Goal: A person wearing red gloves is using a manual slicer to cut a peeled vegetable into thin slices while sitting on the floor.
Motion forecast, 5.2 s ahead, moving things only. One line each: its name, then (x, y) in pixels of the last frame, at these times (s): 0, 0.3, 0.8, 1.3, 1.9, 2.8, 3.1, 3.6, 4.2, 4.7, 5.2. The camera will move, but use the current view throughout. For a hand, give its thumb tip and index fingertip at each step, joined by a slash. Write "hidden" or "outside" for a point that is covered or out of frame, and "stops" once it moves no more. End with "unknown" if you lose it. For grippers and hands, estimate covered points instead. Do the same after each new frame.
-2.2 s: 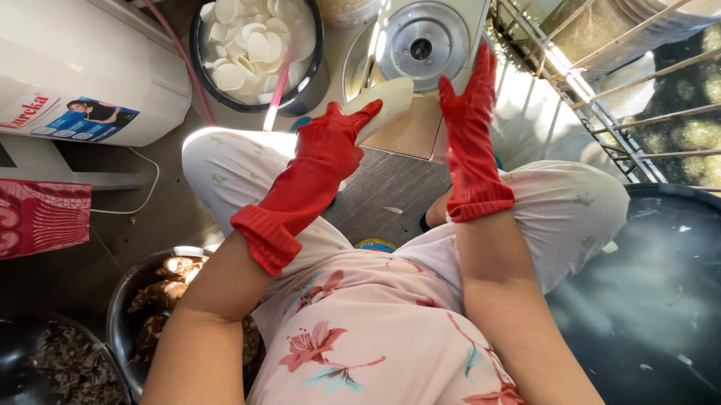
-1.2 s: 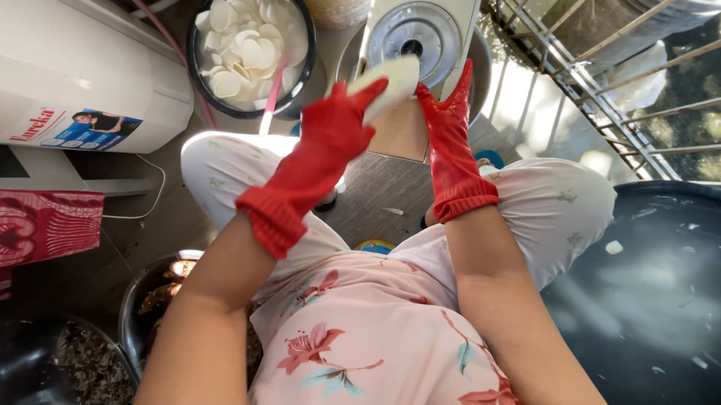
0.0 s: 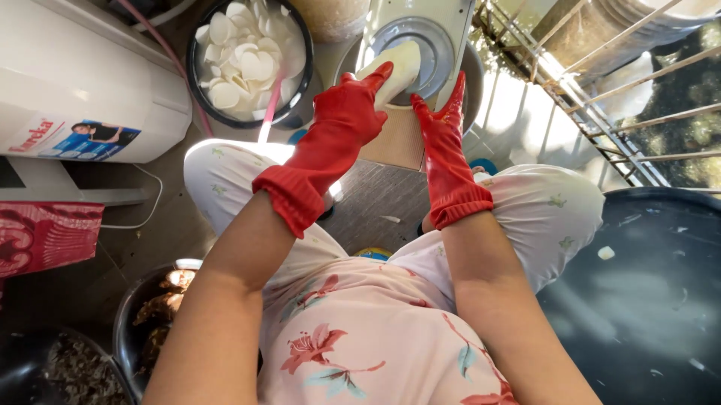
peeled white root vegetable: (391, 71) (374, 140) (387, 96) (390, 72) (398, 73) (386, 102) (380, 117) (375, 140) (391, 91) (369, 128) (372, 144)
left hand: (382, 111)/(387, 63) (360, 184)/(369, 138) (378, 134)/(387, 85) (382, 109)/(387, 62) (389, 110)/(394, 63) (375, 141)/(386, 95) (367, 156)/(378, 111) (358, 182)/(368, 136) (369, 129)/(393, 88) (362, 137)/(347, 111) (380, 182)/(364, 129)
right hand: (414, 97)/(464, 72) (414, 97)/(464, 72) (412, 100)/(464, 72) (413, 97)/(464, 72) (412, 97)/(464, 72) (412, 98)/(465, 72) (411, 98)/(465, 72) (414, 95)/(463, 70) (412, 104)/(441, 57) (397, 137)/(396, 79) (387, 149)/(387, 96)

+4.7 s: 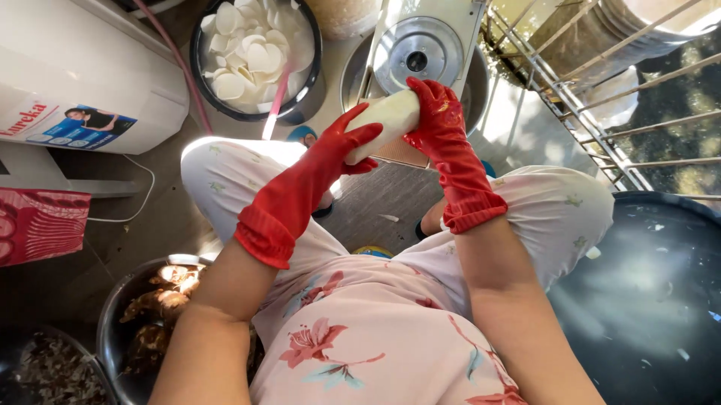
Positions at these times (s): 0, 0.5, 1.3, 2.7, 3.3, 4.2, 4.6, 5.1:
peeled white root vegetable: (383, 124) (388, 139) (394, 134) (381, 139) (382, 133) (414, 83) (385, 132) (406, 74)
left hand: (381, 130)/(364, 105) (398, 175)/(384, 123) (391, 170)/(386, 125) (377, 171)/(372, 131) (376, 167)/(372, 126) (412, 110)/(402, 69) (382, 162)/(374, 120) (404, 93)/(387, 60)
right hand: (407, 135)/(409, 78) (398, 146)/(402, 93) (429, 96)/(466, 82) (431, 92)/(470, 78) (432, 92)/(473, 78) (433, 93)/(470, 78) (435, 84)/(474, 78) (438, 90)/(478, 75)

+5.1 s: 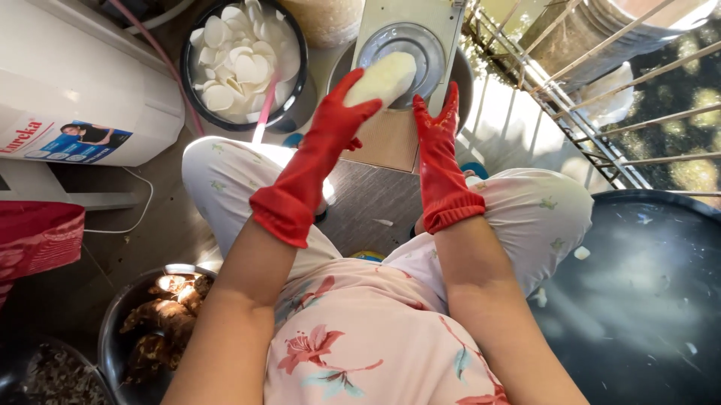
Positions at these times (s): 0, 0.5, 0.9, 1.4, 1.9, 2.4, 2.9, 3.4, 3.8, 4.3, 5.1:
peeled white root vegetable: (380, 83) (361, 134) (367, 138) (360, 140) (369, 136) (359, 146) (357, 144) (365, 135) (366, 142) (390, 85) (388, 84)
left hand: (378, 102)/(361, 71) (332, 150)/(359, 153) (329, 160)/(376, 168) (331, 156)/(371, 171) (347, 173)/(339, 132) (354, 185)/(338, 141) (340, 182)/(357, 145) (340, 179)/(378, 128) (326, 176)/(371, 140) (365, 136)/(394, 73) (360, 129)/(392, 76)
right hand: (417, 97)/(457, 80) (403, 116)/(404, 96) (402, 93)/(380, 76) (350, 132)/(380, 83) (409, 106)/(400, 103) (391, 130)/(366, 127) (376, 159)/(368, 111) (375, 156)/(375, 107) (409, 98)/(454, 86) (409, 101)/(450, 81) (409, 101)/(450, 81)

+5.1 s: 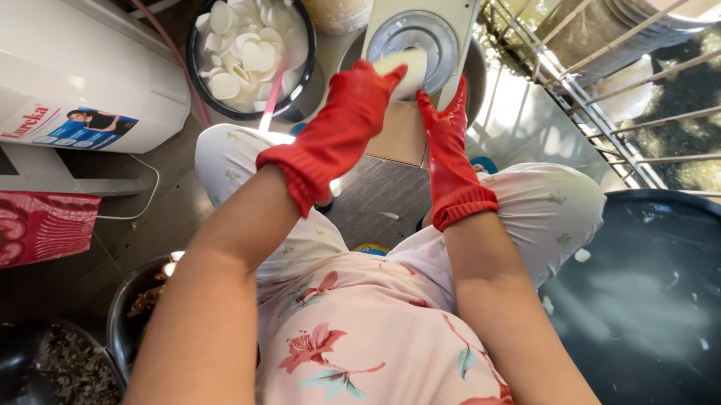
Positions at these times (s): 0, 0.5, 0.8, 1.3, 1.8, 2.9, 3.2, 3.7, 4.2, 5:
peeled white root vegetable: (398, 74) (408, 65) (384, 118) (399, 68) (402, 79) (378, 130) (401, 71) (385, 103) (362, 139) (375, 134)
left hand: (368, 120)/(403, 66) (371, 95)/(412, 60) (343, 150)/(389, 115) (368, 120)/(403, 57) (377, 121)/(409, 70) (342, 163)/(382, 124) (378, 115)/(408, 57) (346, 129)/(391, 92) (349, 136)/(352, 128) (384, 176)/(378, 120)
right hand: (419, 93)/(463, 71) (423, 85)/(466, 72) (424, 85)/(466, 72) (421, 94)/(469, 75) (418, 95)/(465, 72) (422, 86)/(465, 71) (420, 90)/(465, 70) (409, 126)/(409, 68) (374, 114)/(394, 80) (408, 109)/(396, 86)

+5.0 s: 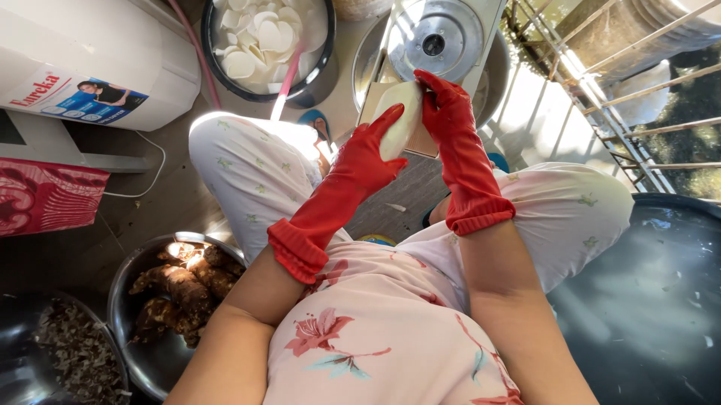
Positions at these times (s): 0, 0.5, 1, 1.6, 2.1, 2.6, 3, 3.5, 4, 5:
peeled white root vegetable: (394, 120) (395, 113) (398, 116) (401, 113) (397, 118) (405, 105) (428, 58) (421, 75) (405, 104) (409, 101)
left hand: (403, 162)/(399, 106) (396, 149)/(395, 101) (396, 149)/(394, 103) (397, 146)/(397, 101) (393, 152)/(390, 106) (404, 138)/(400, 91) (430, 86)/(416, 39) (424, 105)/(411, 59) (406, 134)/(396, 92) (409, 130)/(400, 86)
right hand: (428, 98)/(418, 73) (437, 82)/(488, 67) stops

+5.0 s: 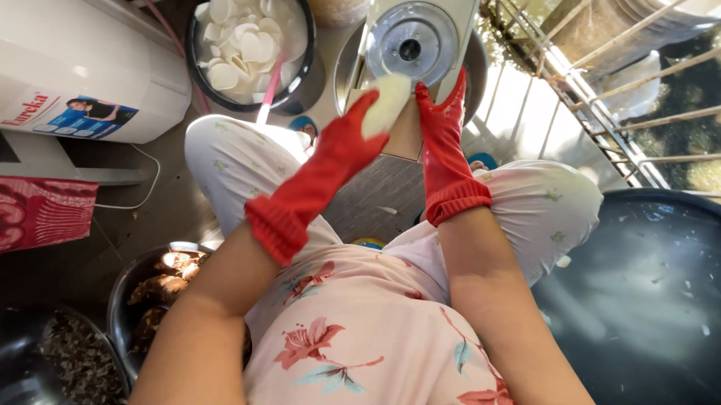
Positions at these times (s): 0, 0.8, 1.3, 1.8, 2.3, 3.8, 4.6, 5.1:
peeled white root vegetable: (384, 107) (378, 109) (366, 67) (357, 62) (355, 66) (358, 81) (359, 78) (362, 74)
thin white vegetable slice: hidden hidden hidden hidden hidden (448, 85) (462, 79) hidden
left hand: (386, 136)/(375, 92) (381, 135)/(370, 98) (369, 98)/(343, 55) (357, 104)/(328, 55) (358, 102)/(326, 59) (359, 121)/(329, 73) (363, 118)/(328, 70) (365, 113)/(332, 65)
right hand: (419, 84)/(464, 64) (419, 72)/(462, 61) (426, 82)/(447, 85) (436, 60)/(440, 47) (438, 37)/(439, 36) (456, 75)/(460, 63) (461, 110)/(463, 101) (457, 69)/(456, 68)

